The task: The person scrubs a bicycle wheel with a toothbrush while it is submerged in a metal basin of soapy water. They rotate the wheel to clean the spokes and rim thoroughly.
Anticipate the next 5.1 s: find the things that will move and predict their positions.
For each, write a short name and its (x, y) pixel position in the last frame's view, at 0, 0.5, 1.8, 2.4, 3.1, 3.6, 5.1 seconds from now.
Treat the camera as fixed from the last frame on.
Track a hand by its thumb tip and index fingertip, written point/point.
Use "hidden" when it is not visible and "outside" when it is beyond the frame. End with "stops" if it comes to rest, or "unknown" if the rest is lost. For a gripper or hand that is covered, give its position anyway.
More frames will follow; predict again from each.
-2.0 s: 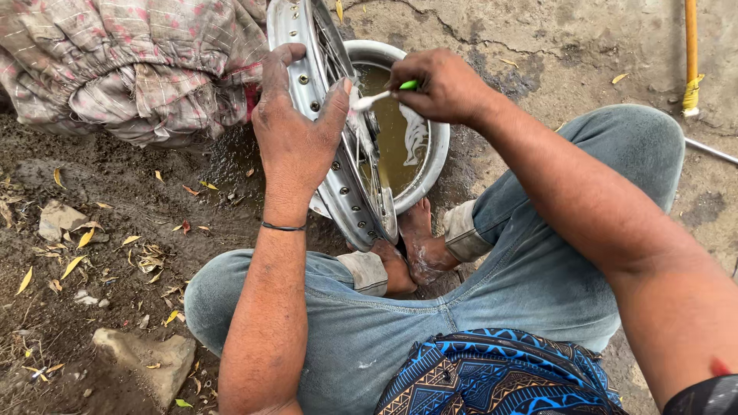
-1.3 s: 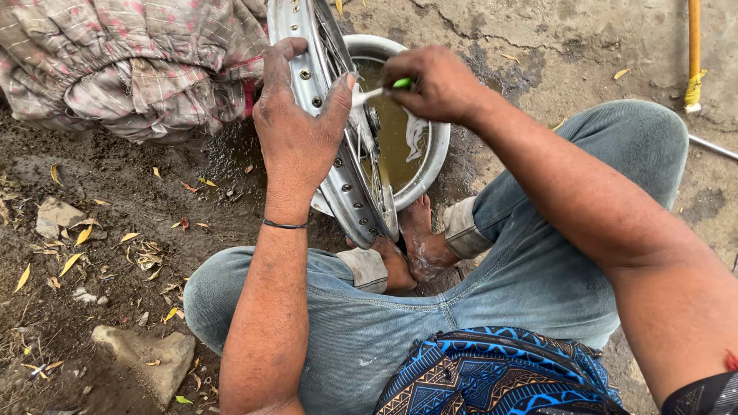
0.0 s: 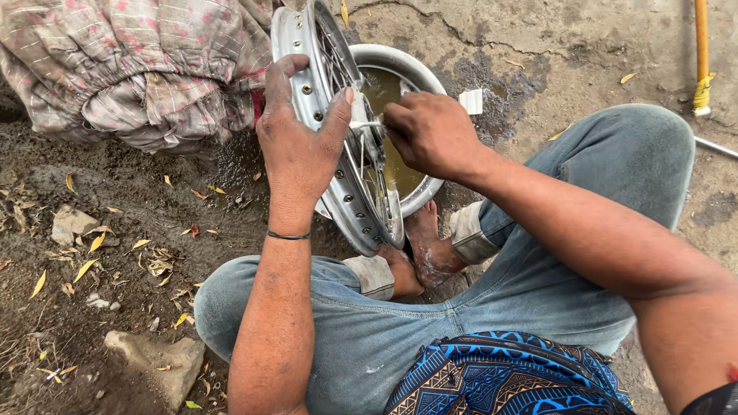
silver spoked wheel: (348, 129) (346, 128) (343, 125) (339, 133) (332, 129) (323, 83) (339, 130)
green and white toothbrush: (383, 123) (385, 137) (376, 134) (400, 174) (430, 137) (507, 107) (374, 121)
left hand: (351, 93)/(306, 61) (346, 90)/(302, 60) (340, 86)/(296, 57) (335, 92)/(294, 65) (322, 112)/(275, 64) (332, 93)/(285, 38) (333, 95)/(290, 49)
right hand: (387, 123)/(398, 123) (390, 148)/(400, 146) (376, 132)/(387, 132) (401, 184)/(411, 184) (431, 144)/(423, 137) (459, 106)/(493, 83) (386, 131)/(390, 127)

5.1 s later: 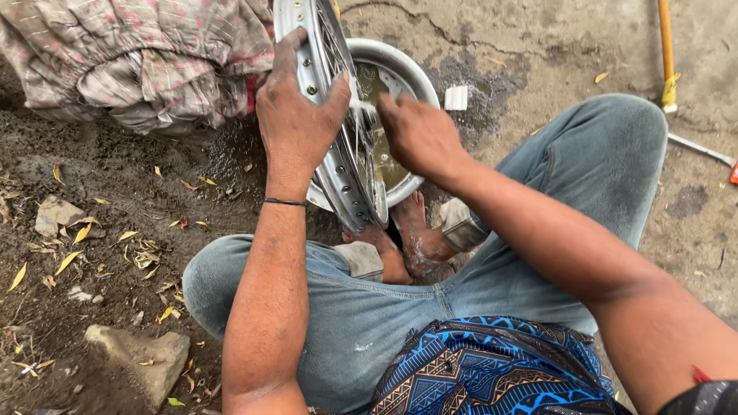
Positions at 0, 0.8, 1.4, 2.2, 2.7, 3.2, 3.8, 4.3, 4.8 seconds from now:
green and white toothbrush: (376, 110) (380, 82) (376, 99) (377, 91) (374, 128) (363, 117) (365, 114) (373, 134) (378, 131)
right hand: (388, 119)/(391, 115) (383, 88)/(382, 77) (378, 96)/(386, 92) (380, 103)/(388, 98) (373, 123)/(383, 118) (370, 129)/(382, 130) (372, 128)/(383, 130) (375, 134)/(389, 138) (381, 126)/(391, 125)

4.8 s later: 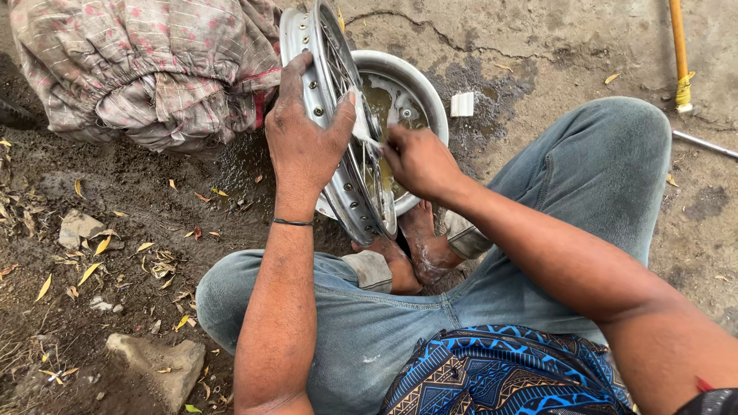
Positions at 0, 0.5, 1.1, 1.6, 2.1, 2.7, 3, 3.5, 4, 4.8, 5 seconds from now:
silver spoked wheel: (347, 124) (347, 124) (345, 125) (351, 132) (350, 122) (351, 129) (351, 132) (352, 129) (352, 139) (348, 136) (344, 139)
green and white toothbrush: (379, 145) (373, 122) (371, 119) (383, 148) (376, 129) (376, 132) (377, 129) (377, 125) (386, 151) (381, 131) (379, 131)
left hand: (351, 95)/(307, 53) (351, 99)/(309, 55) (348, 98)/(307, 55) (355, 99)/(311, 54) (352, 97)/(310, 54) (355, 101)/(312, 57) (353, 103)/(312, 59) (356, 101)/(314, 59) (360, 106)/(317, 65) (359, 104)/(316, 63) (360, 104)/(314, 60)

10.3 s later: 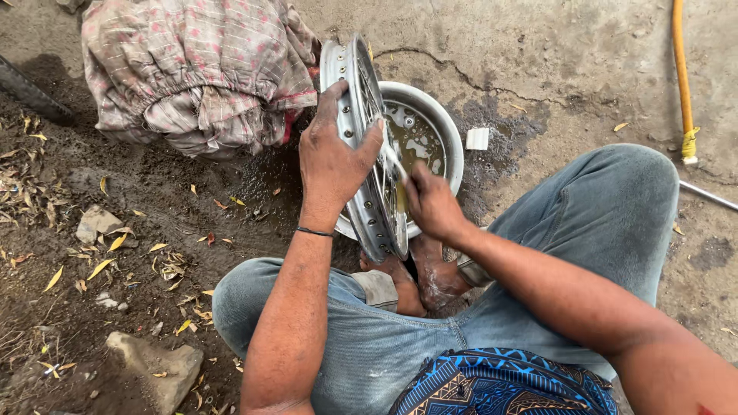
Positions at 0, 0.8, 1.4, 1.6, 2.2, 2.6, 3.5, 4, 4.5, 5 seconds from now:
silver spoked wheel: (368, 150) (369, 150) (366, 147) (366, 148) (368, 133) (366, 137) (363, 137) stops
green and white toothbrush: (402, 173) (403, 157) (405, 142) (404, 128) (406, 179) (404, 175) (396, 180) (398, 172) (395, 188) (393, 181)
left hand: (377, 123)/(340, 82) (373, 123)/(339, 82) (366, 127)/(333, 85) (363, 130)/(331, 88) (368, 132)/(328, 84) (371, 133)/(333, 87) (366, 135)/(329, 88) (356, 130)/(319, 89) stops
right hand: (404, 167)/(413, 168) (409, 177)/(417, 179) (411, 141)/(414, 137) (408, 136)/(411, 132) (402, 171)/(413, 168) (403, 181)/(414, 179) (398, 190)/(410, 187) (403, 187)/(409, 195) (393, 183)/(403, 186) (391, 179)/(403, 183)

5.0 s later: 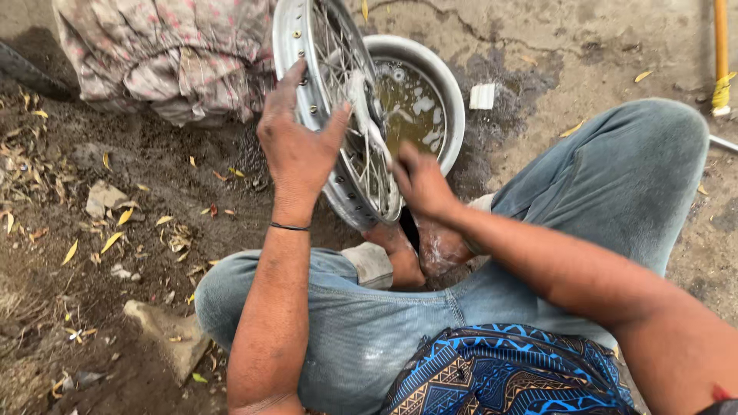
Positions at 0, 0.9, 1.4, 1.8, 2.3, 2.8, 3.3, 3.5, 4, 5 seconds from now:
silver spoked wheel: (345, 110) (334, 106) (338, 111) (341, 114) (341, 121) (341, 119) (336, 114) (321, 117) (322, 122) (338, 133)
green and white toothbrush: (387, 157) (377, 140) (378, 111) (379, 128) (378, 125) (434, 128) (445, 150) (492, 90) (499, 102) (383, 129)
left hand: (344, 109)/(298, 60) (321, 100)/(284, 59) (333, 102)/(292, 58) (342, 103)/(300, 59) (343, 114)/(300, 72) (350, 137)/(290, 81) (303, 76)/(290, 44) (267, 82)/(266, 62) (266, 72)/(268, 62) (294, 68)/(293, 55)
right hand: (386, 154)/(398, 158) (378, 142)/(392, 148) (386, 131)/(396, 127) (385, 134)/(399, 132) (385, 146)/(394, 143) (445, 134)/(442, 122) (449, 156)/(448, 144) (480, 105)/(496, 95) (488, 111)/(507, 104) (387, 118)/(399, 114)

